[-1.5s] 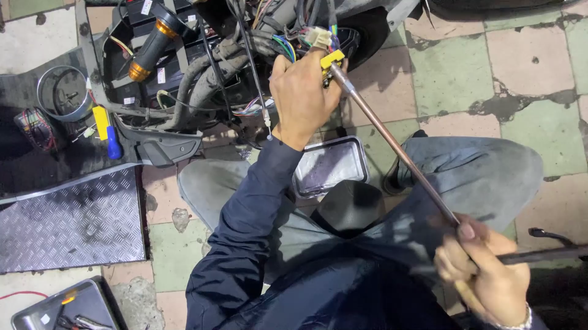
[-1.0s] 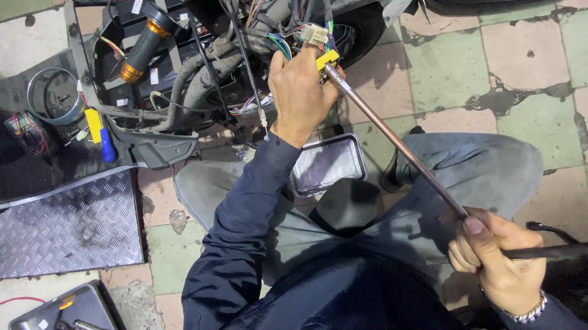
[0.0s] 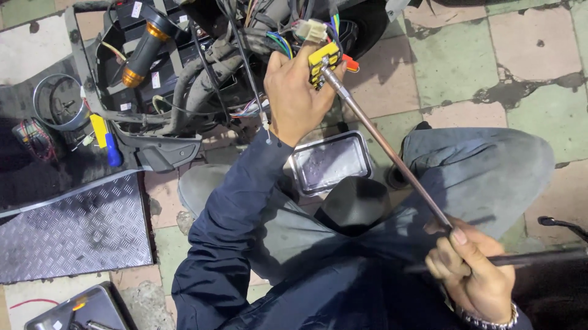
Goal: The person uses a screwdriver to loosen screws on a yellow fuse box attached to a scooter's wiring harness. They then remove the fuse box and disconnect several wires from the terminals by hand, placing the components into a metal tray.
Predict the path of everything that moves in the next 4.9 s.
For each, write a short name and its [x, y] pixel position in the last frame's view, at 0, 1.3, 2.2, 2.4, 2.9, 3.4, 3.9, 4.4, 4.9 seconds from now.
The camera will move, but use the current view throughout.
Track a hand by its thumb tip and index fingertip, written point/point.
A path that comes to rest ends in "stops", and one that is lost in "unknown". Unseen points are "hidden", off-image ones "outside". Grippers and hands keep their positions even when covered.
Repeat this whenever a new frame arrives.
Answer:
T-handle socket wrench: [402, 167] [394, 188] [380, 180] [375, 181] [384, 191] [386, 188] [378, 186] [383, 185] [397, 191]
yellow fuse box with wires: [323, 63] [326, 76] [322, 67] [319, 73] [334, 75] [327, 74] [327, 70] [320, 78] [335, 82]
left hand: [342, 68]/[324, 52] [339, 84]/[325, 60] [347, 61]/[328, 53] [335, 71]/[320, 62] [332, 85]/[324, 59] [345, 93]/[326, 51] [343, 74]/[315, 46] [332, 82]/[323, 58] [338, 99]/[329, 67]
right hand: [460, 236]/[431, 230] [433, 271]/[424, 254] [427, 252]/[399, 244] [419, 251]/[395, 247] [413, 259]/[411, 247] [432, 263]/[411, 253] [415, 253]/[393, 248] [425, 254]/[414, 252] [428, 254]/[422, 250]

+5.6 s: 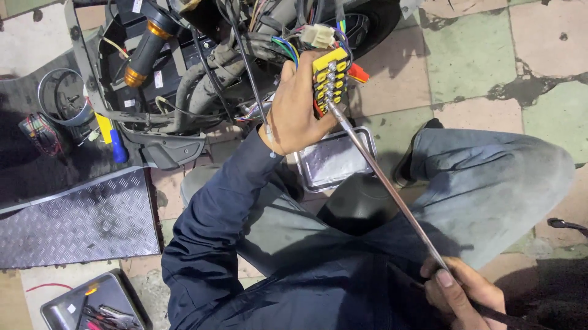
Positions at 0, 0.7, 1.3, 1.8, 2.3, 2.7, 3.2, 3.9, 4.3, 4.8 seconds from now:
T-handle socket wrench: [399, 200] [402, 192] [420, 221] [411, 211] [419, 198] [424, 203] [491, 171] [383, 93] [399, 81] [399, 81]
yellow fuse box with wires: [330, 80] [323, 74] [331, 78] [327, 77] [326, 75] [319, 77] [336, 65] [315, 75] [326, 66] [314, 52]
left hand: [343, 106]/[331, 54] [338, 85]/[314, 52] [339, 96]/[322, 59] [328, 112]/[319, 48] [343, 92]/[316, 39] [339, 87]/[312, 57] [340, 87]/[331, 33] [320, 125]/[301, 103] [310, 113]/[304, 93] [308, 95]/[290, 70]
right hand: [444, 274]/[426, 273] [434, 255]/[411, 259] [419, 273]/[417, 260] [434, 277]/[418, 274] [445, 252]/[422, 256] [439, 262]/[420, 266] [513, 232]/[503, 214] [376, 139]/[382, 128] [368, 128]/[372, 122] [332, 80]/[320, 74]

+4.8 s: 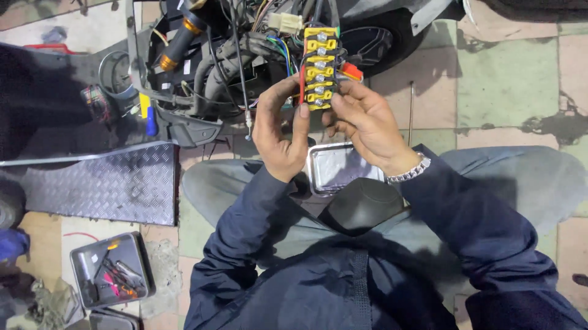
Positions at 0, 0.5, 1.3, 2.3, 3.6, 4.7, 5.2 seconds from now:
yellow fuse box with wires: [320, 69] [306, 63] [319, 65] [326, 75] [327, 59] stops
left hand: [305, 106]/[292, 82] [285, 96]/[278, 74] [297, 58]/[297, 21] [302, 45]/[298, 29] [313, 19]/[298, 37] [310, 19]/[302, 16] [315, 21]/[307, 21]
right hand: [337, 97]/[329, 89] [326, 96]/[337, 71] [327, 103]/[334, 77] [333, 104]/[334, 77] [333, 95]/[341, 75] stops

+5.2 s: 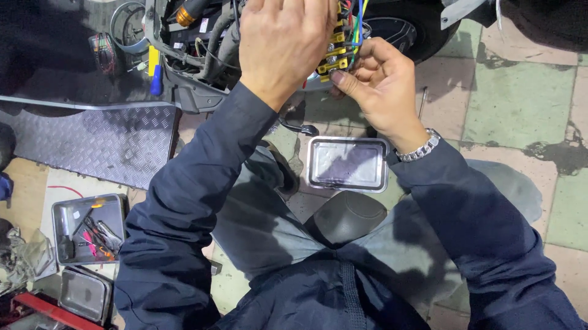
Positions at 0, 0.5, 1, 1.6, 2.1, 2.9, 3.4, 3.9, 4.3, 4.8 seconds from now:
yellow fuse box with wires: [336, 42] [336, 45] [338, 46] [339, 47] [338, 34] [345, 32] stops
left hand: outside [314, 5]/[310, 4] [339, 163]/[335, 158] [334, 83]/[340, 60] [341, 71]/[346, 60] [346, 68]/[349, 53] [350, 70]/[351, 50] [348, 66]/[346, 51] [350, 64]/[345, 54] [348, 61]/[339, 63]

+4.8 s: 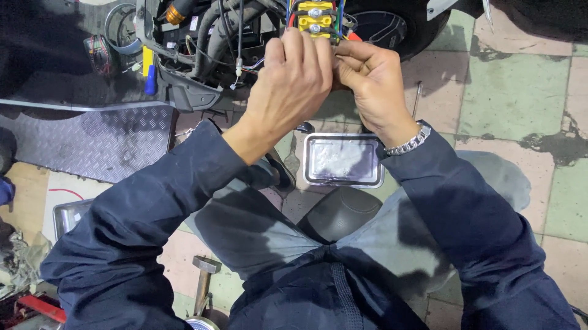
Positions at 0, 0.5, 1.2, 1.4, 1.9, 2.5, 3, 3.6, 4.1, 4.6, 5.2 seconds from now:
yellow fuse box with wires: [315, 20] [318, 20] [321, 24] [321, 25] [324, 32] [325, 41] [319, 40] [317, 46] [323, 48] [329, 51] [334, 22]
left hand: [319, 48]/[310, 49] [315, 44]/[309, 39] [317, 39]/[312, 42] [320, 51]/[320, 31] [320, 34]/[313, 39] [317, 55]/[314, 35] [313, 54]/[309, 39] [312, 65]/[310, 49] [336, 150]/[336, 153] [347, 144]/[349, 136] [324, 42]/[318, 34]
right hand: [334, 67]/[330, 50] [336, 68]/[333, 48] [334, 64]/[330, 45] [335, 68]/[332, 45] [337, 62]/[333, 42] [340, 57]/[337, 45] [334, 62]/[330, 44] [333, 63]/[330, 46] [351, 71]/[345, 68] [343, 66]/[346, 55] [343, 63]/[342, 51]

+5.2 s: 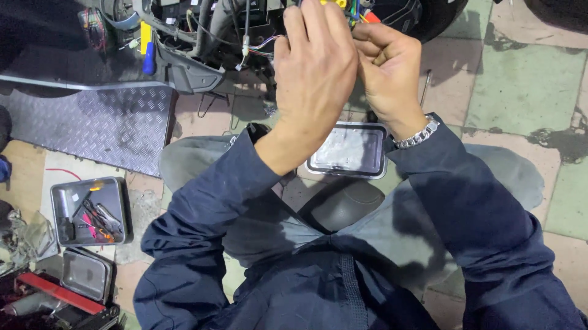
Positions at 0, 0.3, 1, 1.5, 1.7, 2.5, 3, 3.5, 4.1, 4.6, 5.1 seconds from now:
yellow fuse box with wires: [338, 6] [339, 5] [340, 2] [339, 0] outside outside hidden hidden hidden [333, 39] [338, 55]
left hand: [328, 28]/[321, 18] [331, 27]/outside [328, 26]/[326, 15] [331, 27]/[331, 15] [329, 24]/[326, 17] [334, 23]/[330, 6] [338, 20]/outside [332, 25]/[325, 2] [335, 16]/outside [338, 90]/[326, 91] [334, 150]/[331, 144]
right hand: [346, 51]/[346, 37] [347, 50]/[346, 33] [348, 52]/[347, 30] [348, 53]/[346, 29] [347, 50]/[346, 33] [349, 51]/[345, 31] [351, 51]/[349, 26] [351, 52]/[350, 33] [351, 50]/[346, 36] [351, 53]/[353, 38] [355, 62]/[354, 51]

